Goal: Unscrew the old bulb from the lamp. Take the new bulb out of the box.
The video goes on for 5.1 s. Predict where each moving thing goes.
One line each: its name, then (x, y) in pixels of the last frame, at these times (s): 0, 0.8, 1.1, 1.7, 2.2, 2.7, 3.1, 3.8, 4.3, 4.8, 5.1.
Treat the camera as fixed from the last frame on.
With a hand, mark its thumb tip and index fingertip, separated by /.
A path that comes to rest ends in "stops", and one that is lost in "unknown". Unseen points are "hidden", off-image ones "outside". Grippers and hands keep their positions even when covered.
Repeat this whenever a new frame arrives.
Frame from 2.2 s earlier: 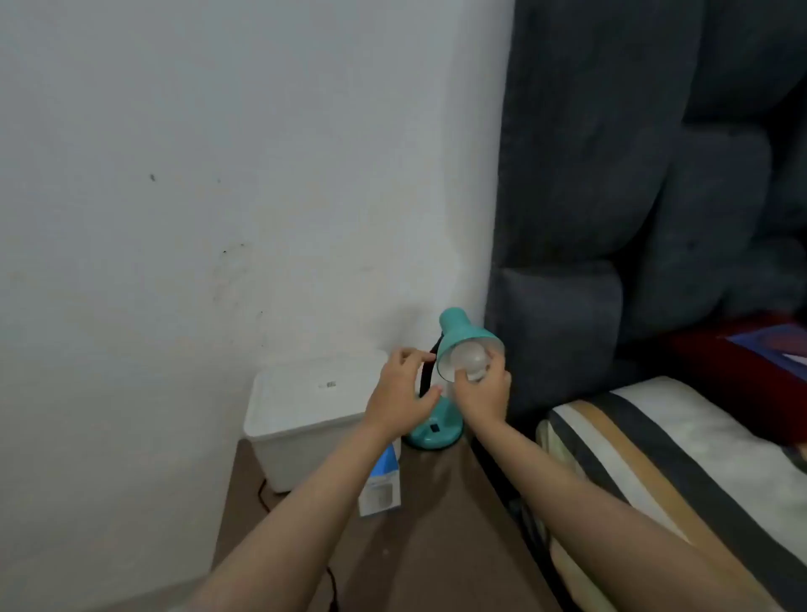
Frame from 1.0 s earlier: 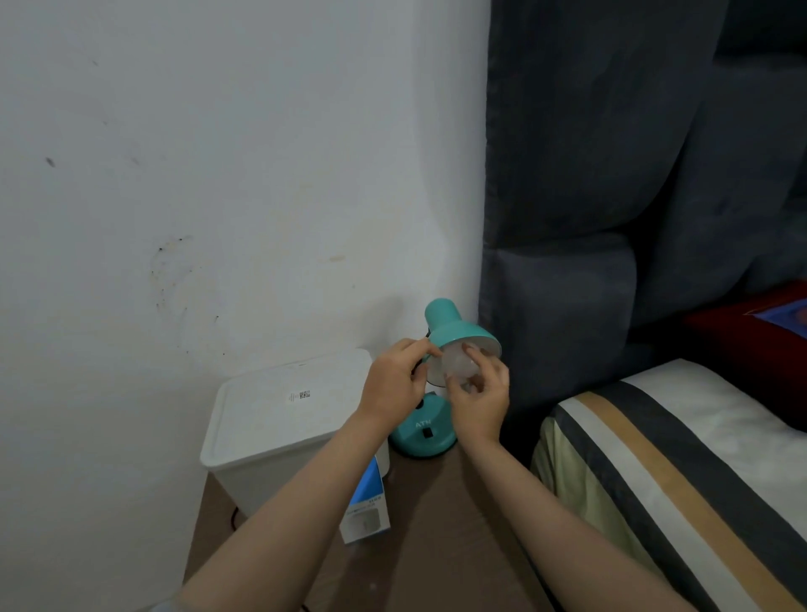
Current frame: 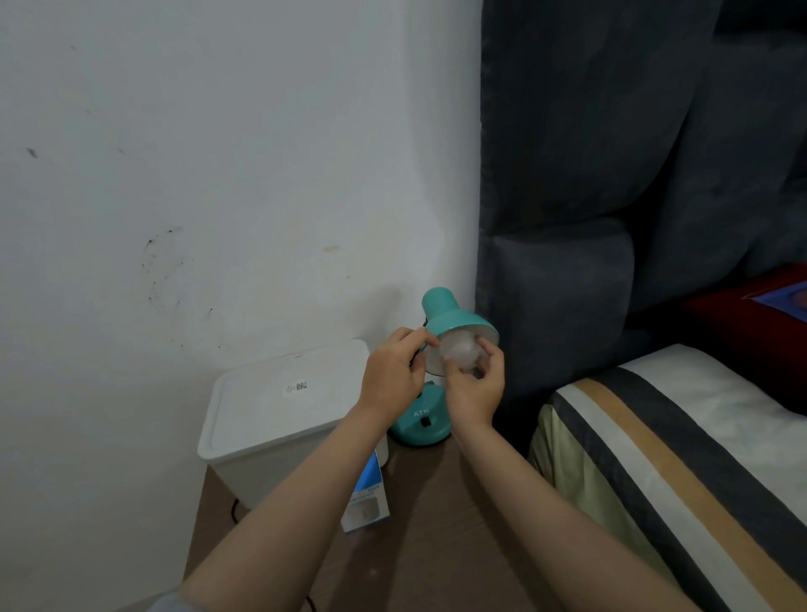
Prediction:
white light bulb: (460, 350) (464, 349) (464, 351) (465, 351) (464, 353) (463, 353) (461, 353) (478, 404) (421, 497) (391, 500) (383, 520)
left hand: (420, 356)/(437, 345) (421, 356)/(436, 347) (421, 356)/(437, 348) (423, 355)/(437, 349) (422, 357)/(436, 351) (421, 356)/(436, 349) (423, 357)/(437, 350) (421, 389)/(424, 364) (357, 482)/(326, 462) (358, 482)/(336, 470) (356, 487)/(335, 468)
right hand: (448, 358)/(471, 339) (453, 348)/(485, 340) (450, 365)/(475, 343) (448, 360)/(483, 339) (449, 365)/(475, 343) (446, 362)/(475, 342) (453, 349)/(479, 344) (466, 409)/(494, 387) (410, 498)/(430, 476) (398, 479)/(403, 455) (382, 477)/(375, 454)

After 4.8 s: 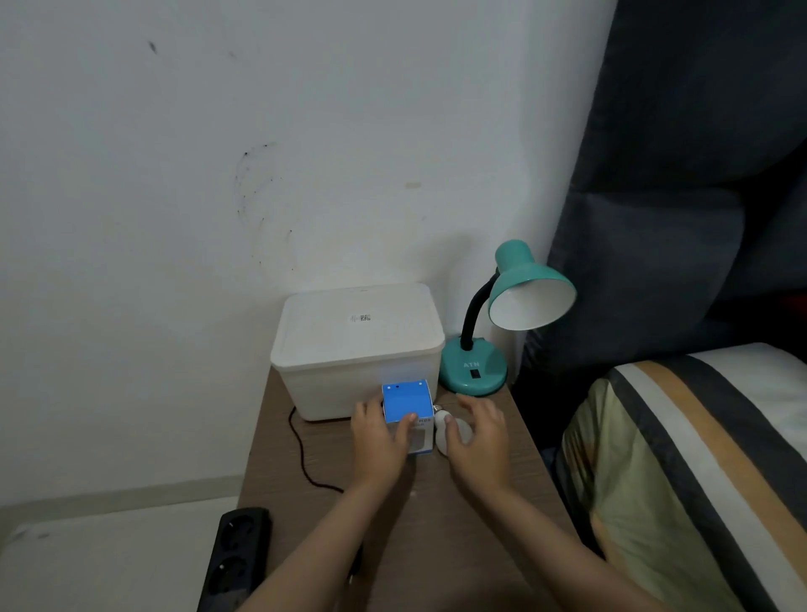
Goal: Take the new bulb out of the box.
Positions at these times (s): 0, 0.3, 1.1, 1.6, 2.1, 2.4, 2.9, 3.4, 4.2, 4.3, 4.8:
white light bulb: hidden hidden hidden (405, 413) (401, 412) (402, 410) (406, 403) (452, 416) (477, 417) (480, 417) (495, 417)
blue and white bulb carton: (409, 415) (408, 415) (406, 425) (407, 430) (406, 433) (404, 435) (403, 434) (403, 426) stops
left hand: (411, 413)/(390, 399) (409, 416)/(390, 396) (398, 421)/(382, 403) (403, 415)/(391, 388) (405, 439)/(384, 387) (402, 424)/(380, 378) (407, 429)/(383, 371) (402, 426)/(380, 373) (401, 430)/(391, 420) (402, 428)/(391, 420) (413, 403)/(406, 391)
right hand: (449, 417)/(456, 397) (433, 413)/(428, 391) (427, 423)/(422, 402) (431, 424)/(418, 374) (400, 419)/(402, 383) (399, 422)/(407, 386) (404, 415)/(412, 383) (436, 355)/(440, 379) (414, 420)/(415, 412) (415, 418)/(417, 415) (496, 410)/(494, 388)

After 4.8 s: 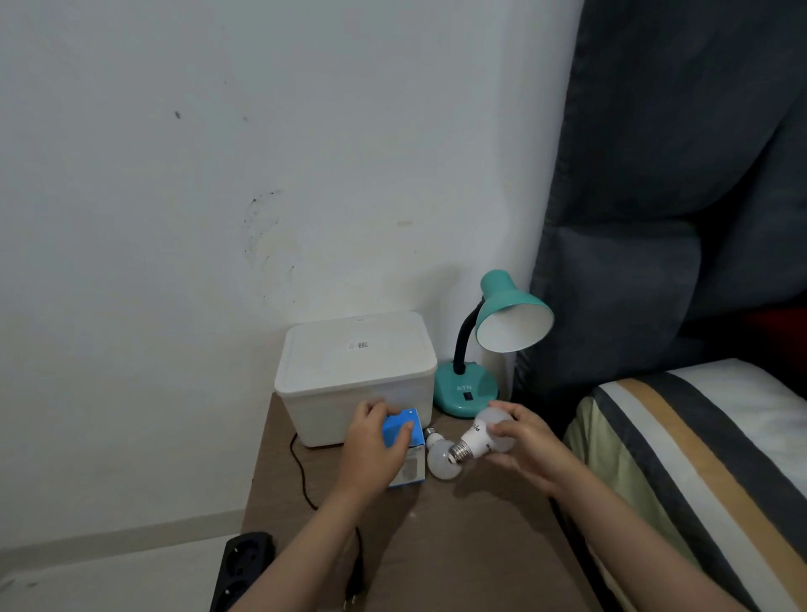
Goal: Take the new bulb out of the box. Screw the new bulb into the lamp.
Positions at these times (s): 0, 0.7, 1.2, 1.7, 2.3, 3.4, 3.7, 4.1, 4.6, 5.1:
white light bulb: (485, 434) (528, 341) (516, 328) (512, 326) (512, 330) (512, 331) (514, 331) stops
left hand: (409, 423)/(402, 413) (485, 342)/(494, 323) (481, 336)/(496, 314) (483, 335)/(500, 315) (476, 332)/(498, 314) stops
right hand: (486, 428)/(484, 407) (511, 360)/(535, 333) (502, 348)/(521, 319) (498, 342)/(523, 316) (497, 344)/(522, 319) (495, 344)/(519, 320) (500, 349)/(511, 326) (498, 340)/(525, 317) stops

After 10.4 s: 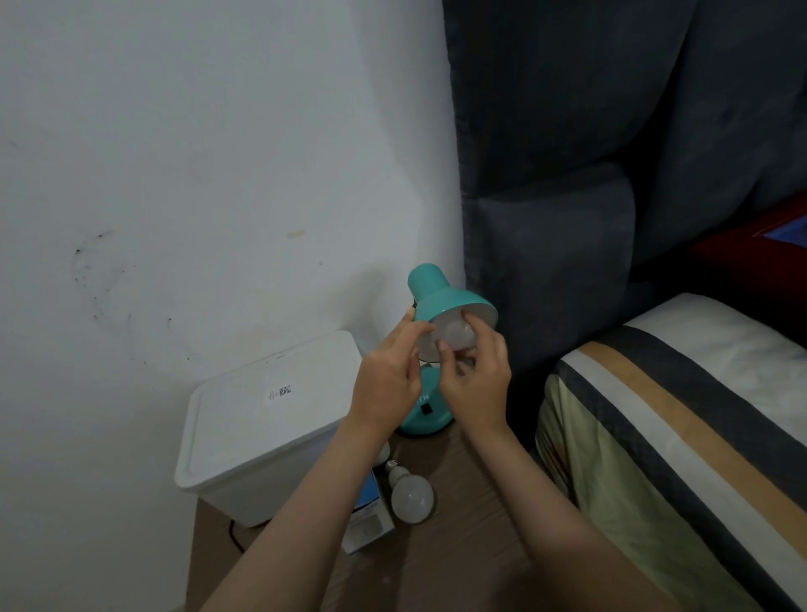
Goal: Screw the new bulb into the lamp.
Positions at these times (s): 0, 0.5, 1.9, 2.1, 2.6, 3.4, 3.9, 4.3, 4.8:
left hand: (416, 351)/(430, 327) (415, 349)/(429, 326) (418, 348)/(431, 329) (416, 346)/(430, 325) (417, 347)/(430, 326) (418, 347)/(431, 326) (420, 345)/(431, 325) (419, 347)/(432, 325) (401, 366)/(404, 339)
right hand: (441, 342)/(461, 314) (452, 326)/(471, 325) (445, 340)/(460, 314) (445, 338)/(465, 319) (447, 334)/(468, 314) (445, 343)/(465, 313) (442, 343)/(464, 312) (439, 345)/(460, 313) (441, 370)/(458, 333)

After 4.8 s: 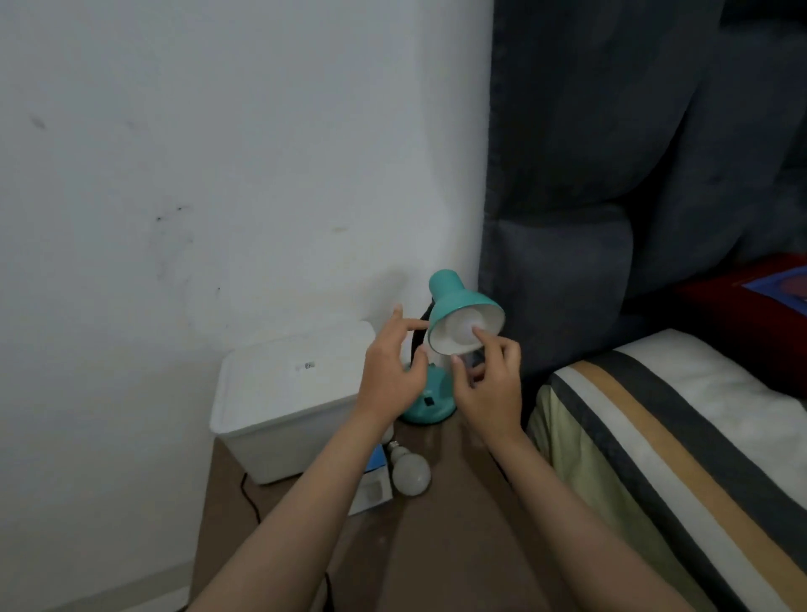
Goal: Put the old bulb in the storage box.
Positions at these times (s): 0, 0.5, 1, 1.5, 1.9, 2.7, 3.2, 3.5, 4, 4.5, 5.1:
white light bulb: (409, 471) (409, 471) (409, 471) (409, 471) (409, 471) (409, 471) (405, 471) (424, 443) (327, 354) (320, 355) (313, 380)
white storage box lid: (299, 372) (302, 369) (311, 367) (321, 347) (421, 515) (466, 603) (464, 582) (464, 582) (464, 582) (464, 582) (473, 604)
left hand: (423, 349)/(429, 326) (276, 419)/(230, 396) (269, 412)/(222, 385) (270, 420)/(213, 381) outside/(315, 608) outside/(354, 595) (283, 420)/(225, 400) (288, 409)/(215, 402) (290, 407)/(215, 400) (290, 406)/(210, 402) outside/(349, 607)
right hand: (455, 358)/(473, 330) (340, 399)/(363, 347) (327, 403)/(364, 348) (341, 402)/(381, 331) outside/(505, 515) outside/(470, 553) (398, 497)/(399, 456) (419, 464)/(431, 434) (327, 363)/(328, 338) (329, 359)/(327, 328) (505, 592)/(504, 548)

